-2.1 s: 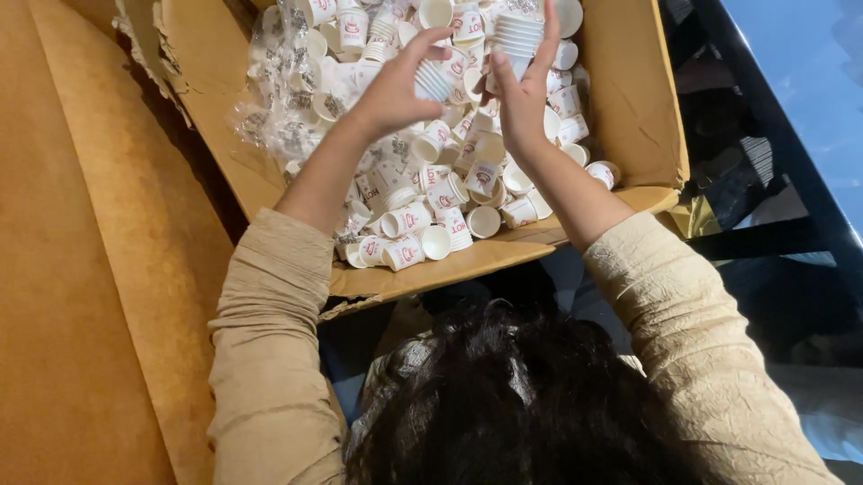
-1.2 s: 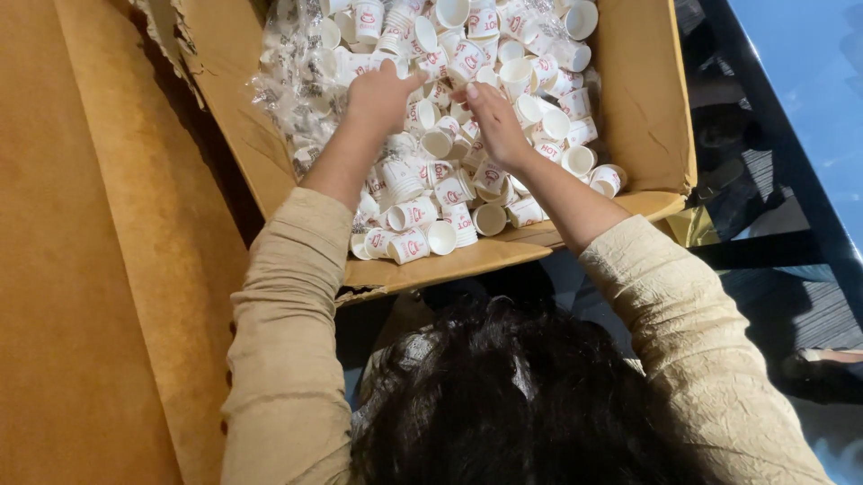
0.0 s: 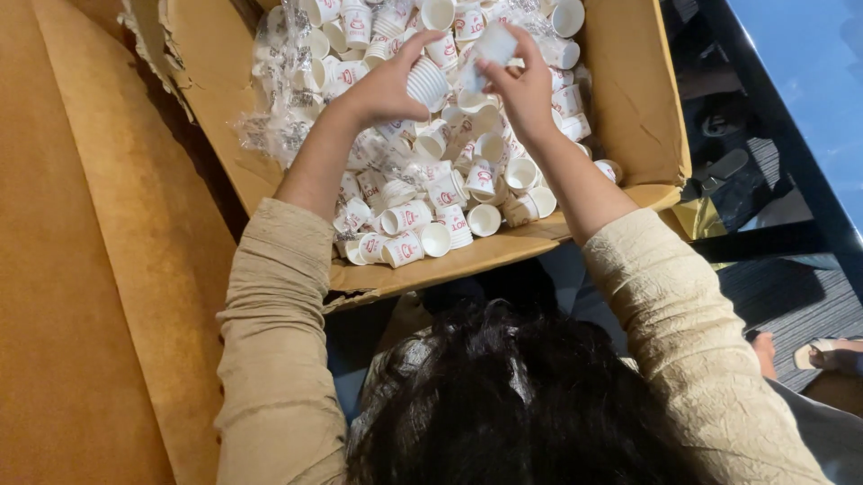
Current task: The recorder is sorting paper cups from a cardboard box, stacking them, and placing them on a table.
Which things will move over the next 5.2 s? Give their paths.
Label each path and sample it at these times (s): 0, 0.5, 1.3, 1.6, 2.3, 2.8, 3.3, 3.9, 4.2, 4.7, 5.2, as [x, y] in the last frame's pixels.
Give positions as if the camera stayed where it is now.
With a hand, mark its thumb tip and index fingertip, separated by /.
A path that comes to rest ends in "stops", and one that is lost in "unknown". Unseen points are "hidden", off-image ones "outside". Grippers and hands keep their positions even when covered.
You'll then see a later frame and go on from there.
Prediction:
tall stack of white paper cups: [423, 86] [452, 88] [433, 84] [448, 95] [463, 94] [455, 88] [450, 92] [460, 85] [440, 99] [442, 99] [436, 83]
white paper cup with red print: [491, 51] [473, 70] hidden hidden hidden hidden hidden hidden hidden hidden hidden
white paper cup with red print: hidden hidden [510, 66] [490, 86] [502, 79] hidden hidden hidden hidden hidden hidden
white paper cup with red print: hidden hidden hidden hidden hidden hidden [512, 46] [484, 60] hidden hidden hidden
left hand: [422, 124]/[446, 44] [444, 125]/[474, 33] [427, 115]/[450, 38] [439, 124]/[470, 44] [435, 130]/[476, 62] [442, 124]/[467, 53] [433, 127]/[455, 58] [459, 130]/[472, 42] [444, 103]/[456, 34] [446, 88]/[463, 50] [440, 70]/[452, 31]
right hand: [474, 76]/[489, 31] [471, 74]/[473, 83] [511, 69]/[503, 62] [494, 78]/[483, 78] [507, 67]/[502, 60] [504, 124]/[498, 124] [504, 57]/[513, 27] [497, 55]/[475, 41] [491, 74]/[483, 61] [483, 66]/[478, 71] [500, 44]/[503, 31]

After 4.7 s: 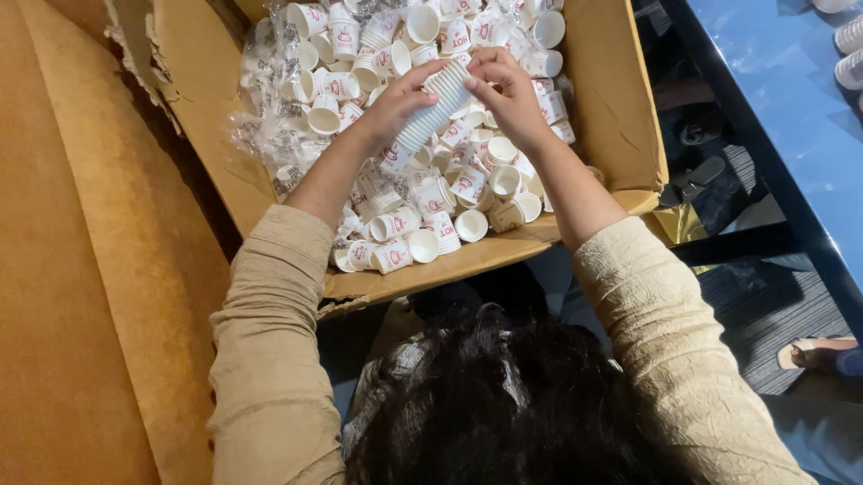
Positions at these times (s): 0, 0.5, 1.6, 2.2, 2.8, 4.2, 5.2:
tall stack of white paper cups: [429, 110] [423, 95] [457, 84] [466, 81] [500, 53] [536, 29] [501, 31]
clear plastic sleeve: hidden hidden hidden hidden [418, 55] [423, 59] [419, 88]
left hand: [433, 100]/[448, 64] [426, 83]/[437, 45] [434, 85]/[429, 59] [362, 41]/[369, 17] [444, 94]/[446, 76] [399, 55]/[401, 13] [422, 59]/[417, 60]
right hand: [468, 79]/[463, 83] [484, 58]/[486, 45] [433, 126]/[489, 32] [440, 118]/[509, 29] [463, 82]/[559, 14] [493, 47]/[618, 7] [470, 59]/outside

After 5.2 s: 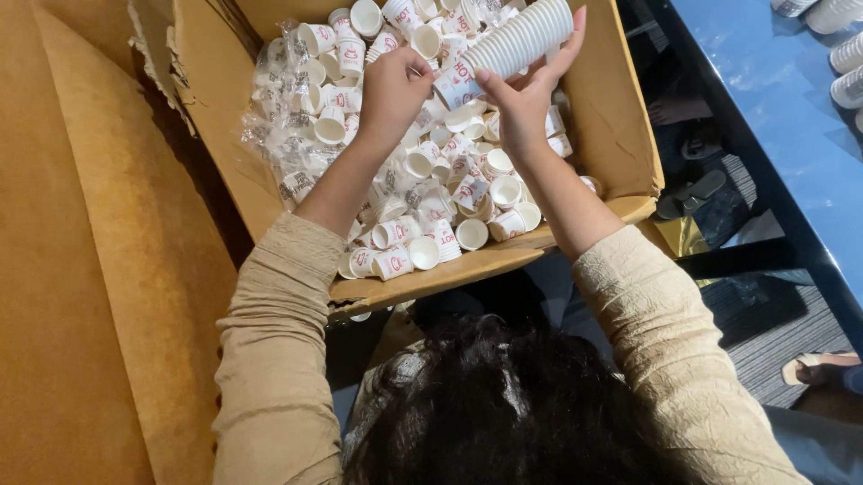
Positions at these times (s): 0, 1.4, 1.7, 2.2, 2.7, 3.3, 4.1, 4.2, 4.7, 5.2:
tall stack of white paper cups: [510, 48] [504, 55] [495, 62] [493, 65] [446, 81] [428, 92] [469, 131] [467, 137] [449, 134] [445, 124]
clear plastic sleeve: [429, 102] [444, 103] [422, 119] [436, 107] [438, 100] [428, 96] [471, 118] [470, 123] [449, 129] [445, 121]
left hand: [432, 75]/[427, 76] [456, 139]/[449, 61] [407, 162]/[401, 76] [447, 134]/[434, 86] [452, 112]/[438, 57] [452, 99]/[437, 46] [456, 113]/[459, 89] [465, 123]/[466, 103] [445, 104]/[439, 92] [437, 97]/[440, 89]
right hand: [479, 74]/[581, 11] [467, 89]/[564, 25] [460, 93]/[553, 23] [464, 92]/[546, 39] [459, 98]/[454, 89] [447, 114]/[444, 92] [492, 68]/[494, 64] [487, 74]/[501, 63] [447, 108]/[452, 97] [451, 116]/[462, 65]

